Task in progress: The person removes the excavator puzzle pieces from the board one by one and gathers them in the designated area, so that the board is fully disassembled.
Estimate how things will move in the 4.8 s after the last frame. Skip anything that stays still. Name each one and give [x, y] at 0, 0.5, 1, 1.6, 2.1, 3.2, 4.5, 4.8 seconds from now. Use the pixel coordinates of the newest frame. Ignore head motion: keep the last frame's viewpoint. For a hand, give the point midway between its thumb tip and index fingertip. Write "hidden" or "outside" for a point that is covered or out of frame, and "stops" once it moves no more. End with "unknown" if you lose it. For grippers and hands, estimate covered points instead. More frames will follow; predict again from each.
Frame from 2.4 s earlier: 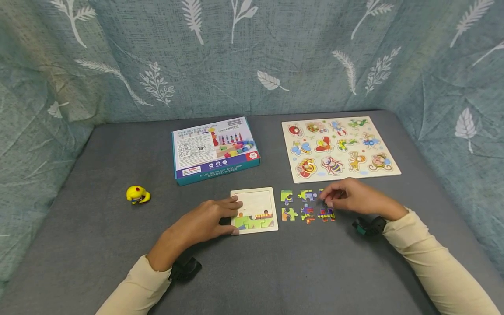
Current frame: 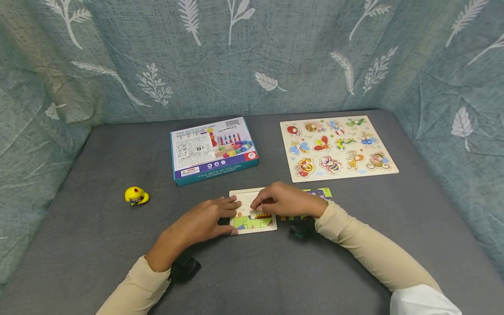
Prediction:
right hand: [245, 207] [237, 210] [233, 212] [233, 212] [232, 212] [234, 210] [230, 212] [233, 214]

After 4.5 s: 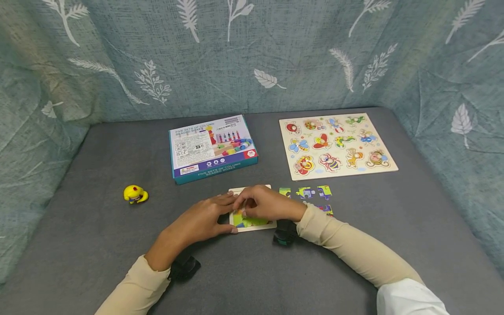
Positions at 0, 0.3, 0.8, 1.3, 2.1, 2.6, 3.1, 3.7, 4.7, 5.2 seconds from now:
green corner jigsaw piece with blue patch: [239, 219] [240, 220] [241, 218] [246, 214] [257, 207] [266, 207] [277, 210] [287, 217] [289, 230] [291, 229]
right hand: [230, 210] [232, 212] [233, 210] [237, 206] [248, 200] [255, 202] [265, 203] [272, 210] [276, 222] [276, 219]

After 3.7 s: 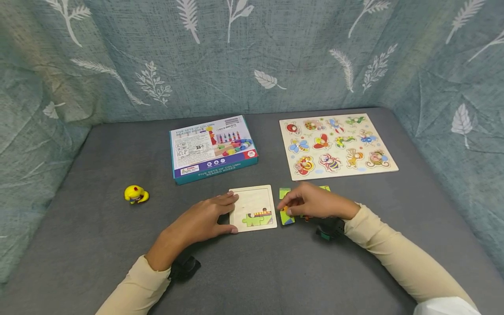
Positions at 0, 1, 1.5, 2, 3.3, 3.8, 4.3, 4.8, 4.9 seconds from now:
green corner jigsaw piece with blue patch: [287, 217] [289, 230] stops
right hand: [272, 210] [276, 222] [277, 219] [277, 218] [252, 214] [247, 211] [246, 210] [245, 213] [246, 214]

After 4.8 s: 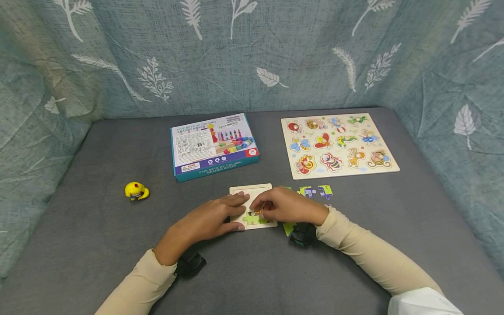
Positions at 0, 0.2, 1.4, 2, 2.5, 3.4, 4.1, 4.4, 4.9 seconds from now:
green edge jigsaw piece with two side tabs: [253, 219] [253, 219] [254, 220] [254, 217] [261, 213] [285, 209] [294, 210] [298, 212] [301, 216]
right hand: [246, 211] [247, 213] [244, 212] [243, 212] [250, 207] [271, 203] [282, 204] [285, 208] [288, 211]

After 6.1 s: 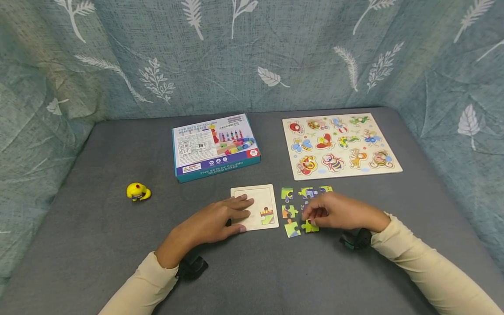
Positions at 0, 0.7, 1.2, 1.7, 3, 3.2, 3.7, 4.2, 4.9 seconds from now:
right hand: [296, 220] [297, 220] [297, 219] [297, 218] [268, 210] [263, 209] [259, 207] stops

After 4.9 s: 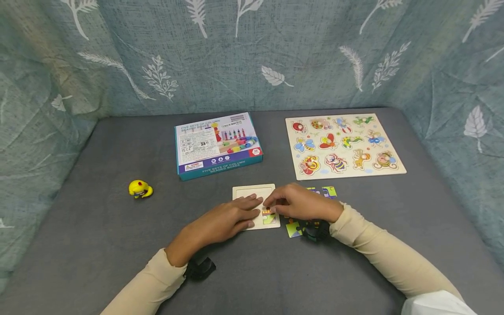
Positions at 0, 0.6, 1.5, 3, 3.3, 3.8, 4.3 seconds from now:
green corner jigsaw piece with orange top: [269, 216] [268, 216] [268, 216] [300, 214] [309, 216] [317, 220] [327, 224]
right hand: [258, 207] [257, 207] [256, 213] [286, 208] [294, 209] [303, 211] [312, 216]

